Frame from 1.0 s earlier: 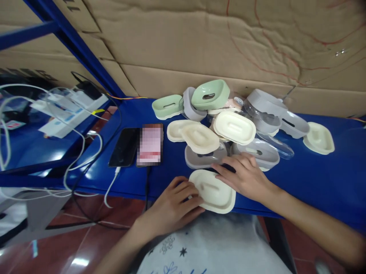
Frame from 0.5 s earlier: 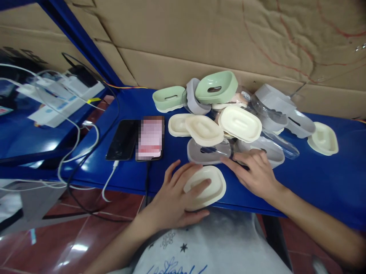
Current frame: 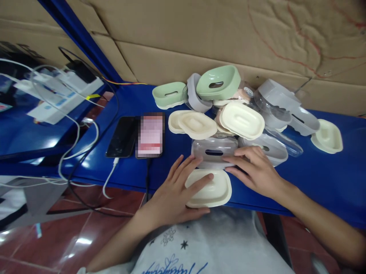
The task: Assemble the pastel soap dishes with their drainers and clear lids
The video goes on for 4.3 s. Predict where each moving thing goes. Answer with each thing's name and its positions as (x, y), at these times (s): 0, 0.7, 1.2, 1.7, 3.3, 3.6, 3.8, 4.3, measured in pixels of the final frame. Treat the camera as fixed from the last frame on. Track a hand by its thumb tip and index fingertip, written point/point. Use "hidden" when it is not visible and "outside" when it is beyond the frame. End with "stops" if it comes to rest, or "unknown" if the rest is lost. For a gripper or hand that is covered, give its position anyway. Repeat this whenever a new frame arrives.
grey slotted soap dish: (214, 153) (207, 179) (208, 181) (204, 176) hidden (348, 177) stops
clear lid with sticker: hidden (213, 148) (212, 148) (206, 170) hidden (353, 173) stops
cream soap dish tray: (197, 125) (197, 125) (197, 125) (197, 125) (204, 151) (213, 167) (212, 166) (215, 176)
grey slotted soap dish: (264, 149) (264, 149) (264, 149) (264, 149) (264, 149) (264, 149) (262, 150) (237, 159)
left hand: (208, 205)/(211, 177) (204, 196)/(211, 177) (200, 196)/(209, 174) (202, 195)/(202, 162) (196, 172)/(213, 167) (204, 184)/(220, 174) (199, 179)/(211, 168) (206, 187)/(214, 168)
right hand: (228, 169)/(224, 159) (226, 184)/(216, 174) (232, 161)/(224, 148) (228, 189)/(217, 185) unknown

